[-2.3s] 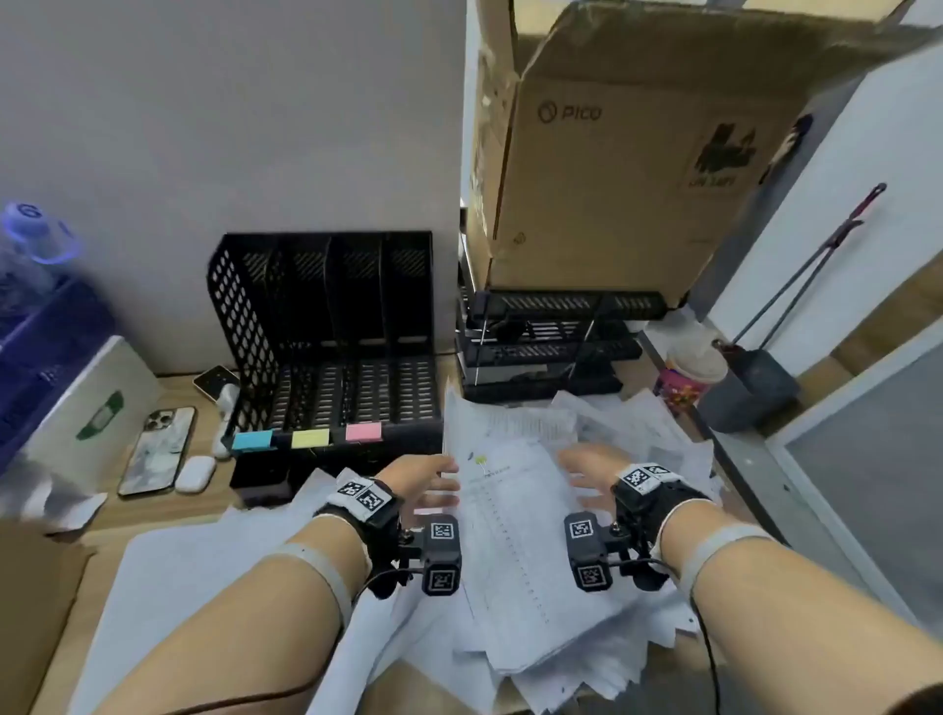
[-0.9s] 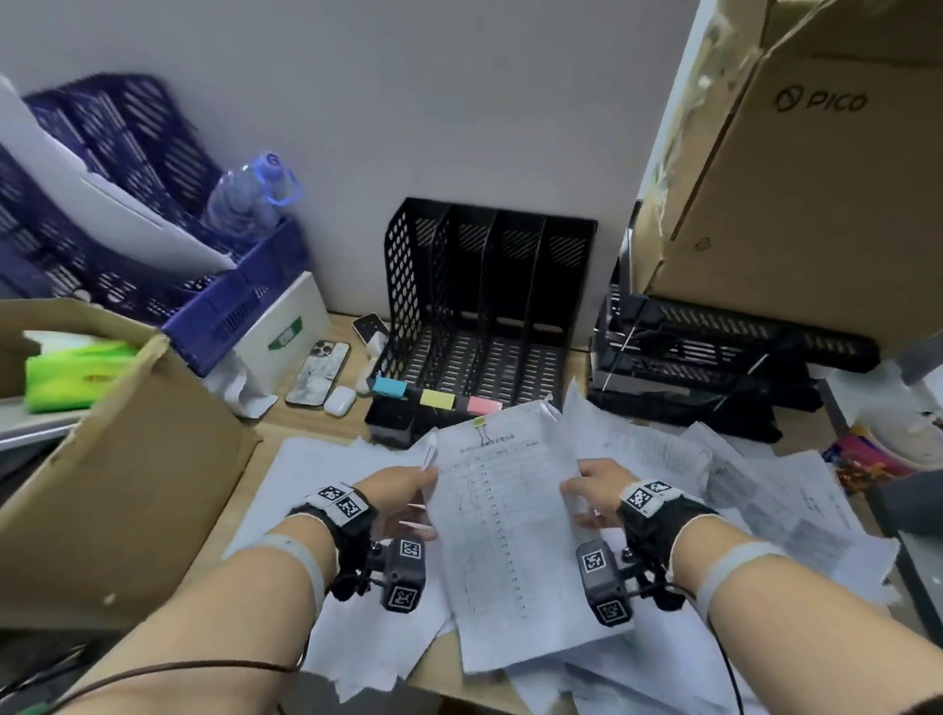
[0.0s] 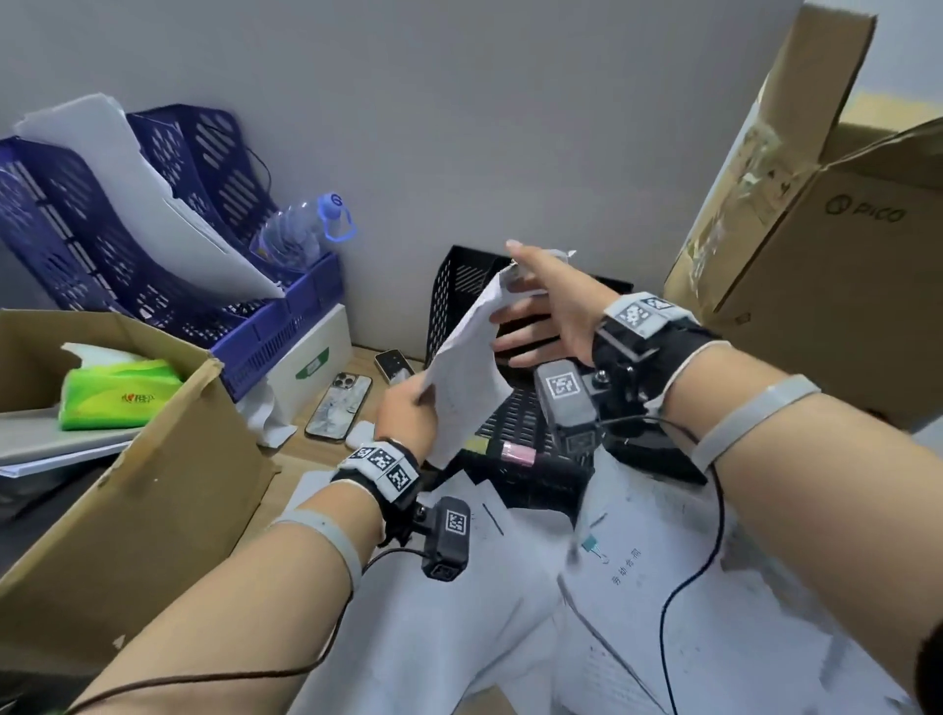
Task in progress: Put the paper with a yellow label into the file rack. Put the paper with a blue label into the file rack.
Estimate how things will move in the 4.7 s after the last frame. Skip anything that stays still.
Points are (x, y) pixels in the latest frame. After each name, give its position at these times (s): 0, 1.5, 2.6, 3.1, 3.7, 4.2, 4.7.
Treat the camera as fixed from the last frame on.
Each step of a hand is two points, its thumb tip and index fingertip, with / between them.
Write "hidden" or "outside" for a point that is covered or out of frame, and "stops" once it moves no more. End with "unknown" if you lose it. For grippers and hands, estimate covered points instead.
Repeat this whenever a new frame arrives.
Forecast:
printed form with yellow clip: (471, 361) (490, 382) stops
title-page document with blue clip: (663, 597) (663, 597) (608, 580) (465, 491) (412, 305) (454, 298) (446, 349)
left hand: (425, 389)/(442, 397) (590, 563)/(580, 568) (503, 530)/(493, 518) (448, 511)/(436, 504) (391, 351)/(402, 364) (436, 361)/(443, 352) (444, 391)/(445, 426)
right hand: (505, 250)/(501, 291) (684, 549)/(676, 547) (628, 524)/(622, 530) (519, 445)/(508, 440) (415, 207)/(438, 248) (470, 292)/(453, 282) (479, 336)/(471, 344)

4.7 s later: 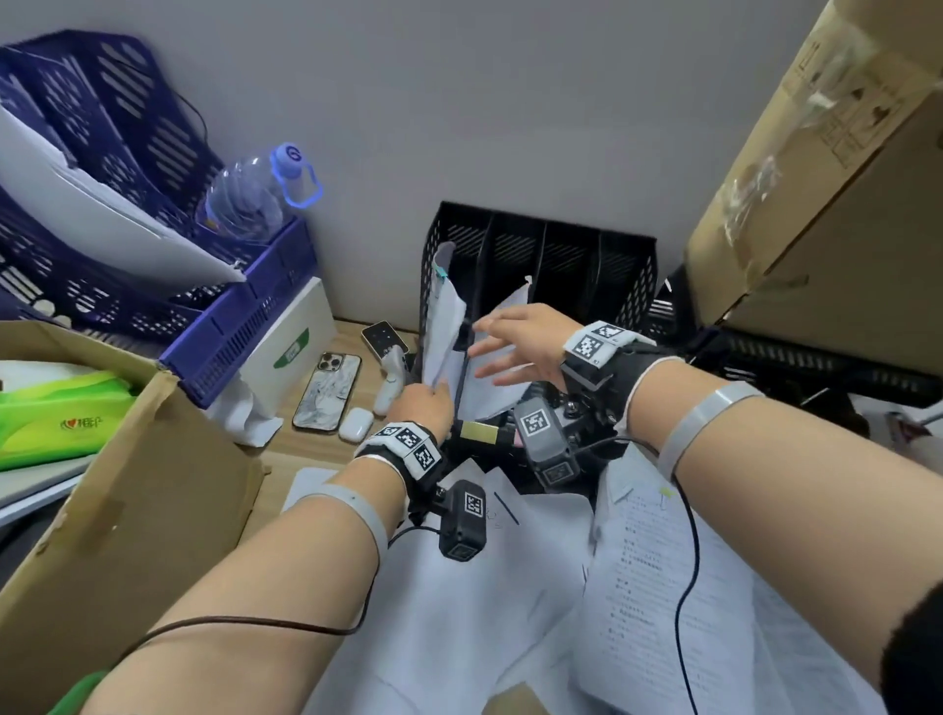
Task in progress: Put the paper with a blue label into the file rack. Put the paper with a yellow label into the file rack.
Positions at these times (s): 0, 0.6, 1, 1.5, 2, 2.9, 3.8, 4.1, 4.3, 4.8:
title-page document with blue clip: (442, 327) (452, 354) stops
text document with yellow clip: (666, 590) (690, 609) (713, 620) (664, 599) (596, 510) (620, 347) (500, 337) (499, 347) (513, 354) (513, 354)
left hand: (445, 379)/(447, 415) (614, 561)/(594, 557) (636, 575)/(618, 573) (577, 538)/(554, 540) (538, 479)/(539, 483) (518, 411)/(541, 356) (459, 355)/(468, 328) (492, 365)/(494, 338) (581, 395)/(572, 397) (611, 517)/(573, 485)
right hand: (484, 323)/(475, 331) (743, 582)/(748, 590) (773, 593)/(770, 596) (703, 535)/(682, 527) (580, 562)/(600, 538) (634, 395)/(617, 381) (507, 346)/(503, 366) (502, 390)/(489, 401) (582, 428)/(564, 414) (756, 579)/(767, 580)

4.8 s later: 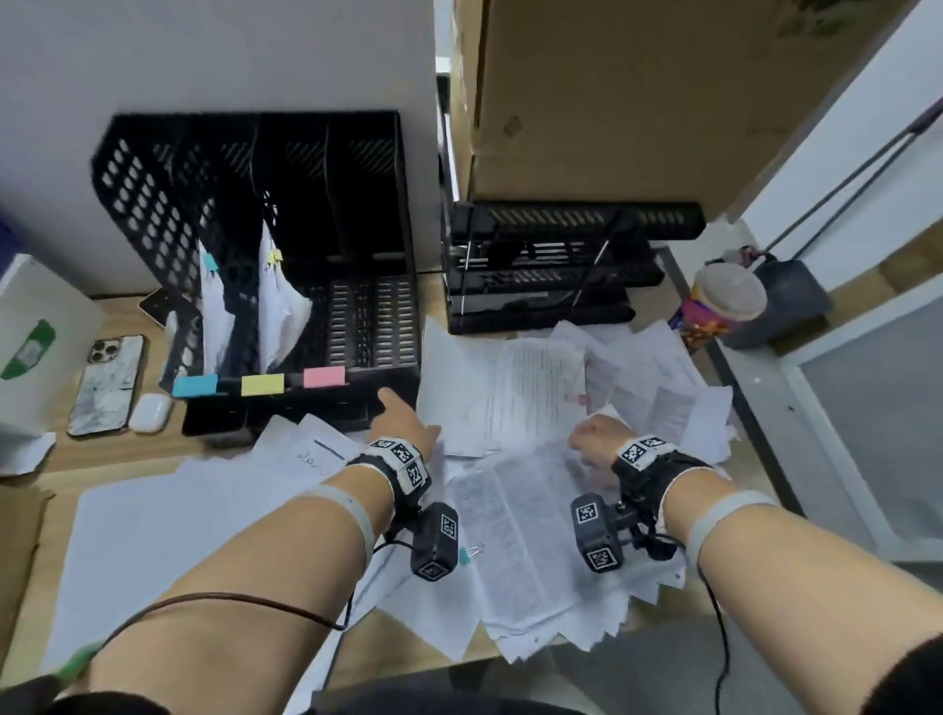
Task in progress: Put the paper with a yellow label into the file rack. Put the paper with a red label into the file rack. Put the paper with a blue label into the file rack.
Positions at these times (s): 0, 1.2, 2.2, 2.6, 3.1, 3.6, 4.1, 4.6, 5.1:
white document with red clip: (501, 395) (435, 423) (347, 443) (320, 318) (318, 181) (316, 202) (303, 237) (341, 264) (341, 264)
left hand: (435, 427)/(395, 407) (390, 458)/(333, 445) (313, 432)/(320, 412) (314, 326)/(318, 318) (305, 348)/(303, 308) (274, 321)/(292, 255) (334, 329)/(328, 335) (449, 436)/(444, 437) (485, 481)/(494, 484)
right hand: (571, 442)/(574, 442) (478, 424)/(473, 410) (295, 500)/(315, 438) (327, 333)/(327, 256) (336, 226)/(345, 188) (287, 197)/(296, 217) (313, 288)/(315, 312) (474, 392)/(468, 402) (557, 465)/(547, 433)

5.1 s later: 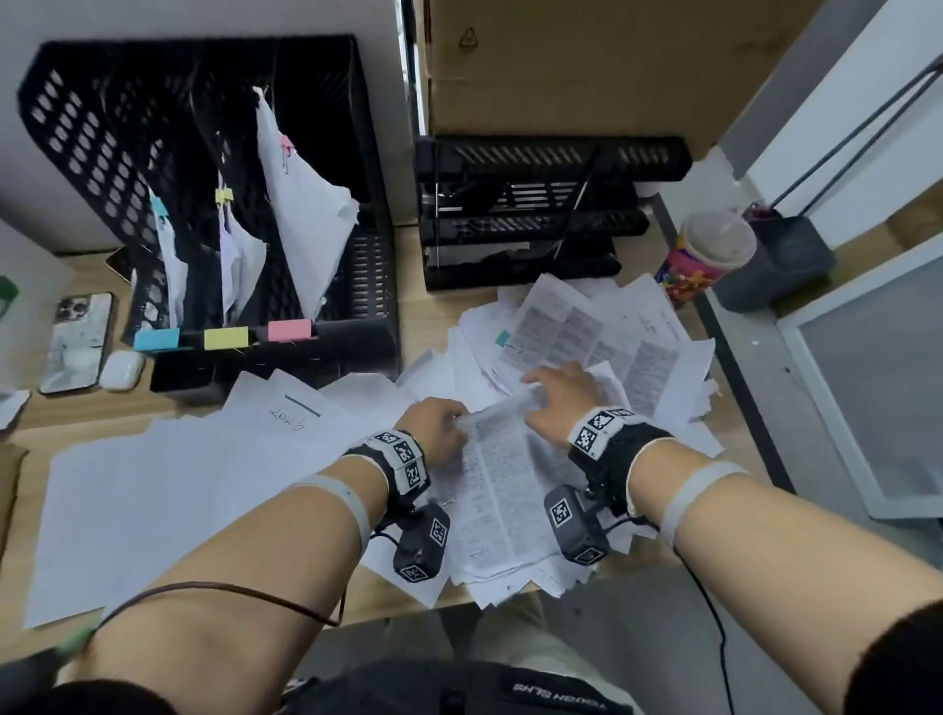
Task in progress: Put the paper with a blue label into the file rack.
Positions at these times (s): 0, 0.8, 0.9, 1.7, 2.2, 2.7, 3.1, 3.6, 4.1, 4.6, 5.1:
densely printed sheet with blue clip: (505, 484) (382, 443) (359, 439) (230, 336) (200, 177) (135, 158) (133, 190) (182, 242) (163, 241) stops
column-printed sheet with blue clip: (604, 354) (604, 354) (604, 354) (604, 354) (604, 354) (604, 354) (604, 354) (604, 354) (604, 354) (604, 354) (538, 381)
left hand: (458, 435)/(467, 438) (272, 429)/(255, 424) (240, 438)/(224, 437) (110, 343)/(111, 339) (155, 294)/(165, 241) (52, 271)/(59, 233) (4, 278)/(7, 240) (72, 275)/(73, 252) (432, 359)/(444, 357) (508, 371)/(479, 363) (446, 383)/(453, 368)
right hand: (529, 418)/(522, 388) (407, 361)/(404, 371) (388, 367)/(383, 373) (115, 439)/(210, 363) (121, 162)/(90, 102) (34, 126)/(27, 73) (70, 184)/(58, 197) (140, 320)/(122, 325) (490, 393)/(476, 397) (588, 446)/(573, 421) (589, 355)/(603, 310)

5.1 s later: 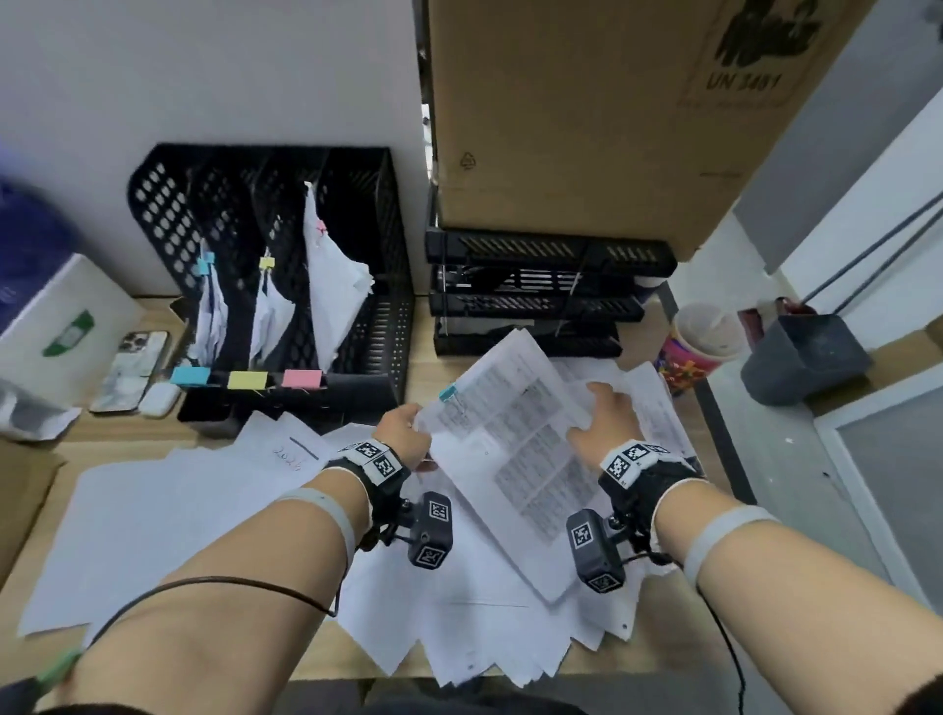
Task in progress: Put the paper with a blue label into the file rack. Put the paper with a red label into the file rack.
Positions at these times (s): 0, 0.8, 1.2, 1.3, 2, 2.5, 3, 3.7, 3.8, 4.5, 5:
column-printed sheet with blue clip: (516, 450) (282, 494) (249, 382) (233, 377) (177, 239) (176, 235) (187, 281) (204, 298) stops
black-banded document with red clip: hidden (580, 427) (580, 427) (580, 427) (580, 427) (580, 427) (580, 427) (580, 427) (580, 427) (580, 427) (547, 418)
left hand: (433, 443)/(440, 428) (166, 463)/(177, 449) (170, 377)/(177, 390) (137, 330)/(180, 350) (153, 335)/(144, 299) (104, 306)/(106, 290) (135, 313)/(145, 288) (451, 412)/(450, 413) (467, 438)/(468, 435) (489, 468)/(491, 467) (480, 451)/(488, 442)
right hand: (571, 430)/(591, 389) (267, 474)/(304, 436) (219, 448)/(234, 409) (216, 418)/(230, 402) (155, 286)/(168, 289) (160, 284)/(158, 305) (175, 343)/(185, 359) (512, 448)/(503, 445) (549, 465)/(542, 459) (533, 491)/(547, 491) (475, 464)/(486, 478)

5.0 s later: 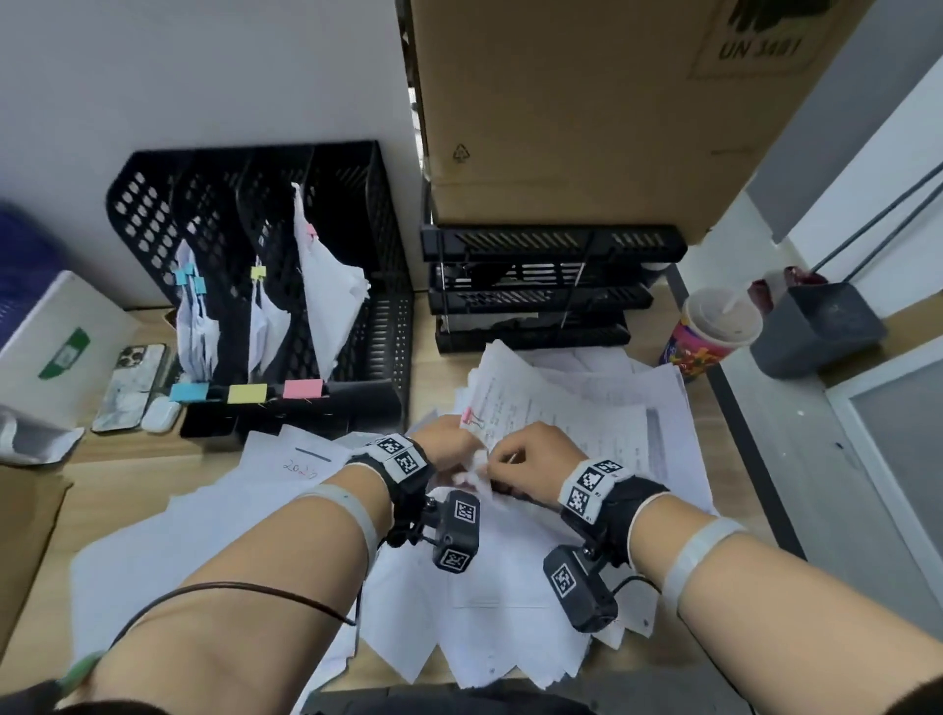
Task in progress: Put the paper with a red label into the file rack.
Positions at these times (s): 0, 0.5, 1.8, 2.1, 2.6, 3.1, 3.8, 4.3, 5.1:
black-banded document with red clip: (557, 416) (420, 487) (414, 298) (320, 257) (320, 231) (295, 287) (327, 326) stops
left hand: (489, 455)/(498, 444) (339, 470)/(335, 469) (317, 303)/(303, 270) (238, 294)/(242, 272) (266, 317)/(260, 304) (251, 291)/(257, 255) (483, 460)/(477, 443) (518, 468)/(500, 474) (513, 495)/(511, 492)
right hand: (485, 470)/(497, 484) (462, 426)/(464, 434) (396, 325)/(391, 312) (300, 269)/(302, 260) (286, 261)/(302, 254) (278, 342)/(297, 359) (534, 486)/(538, 459) (561, 508)/(559, 465) (548, 484)/(543, 470)

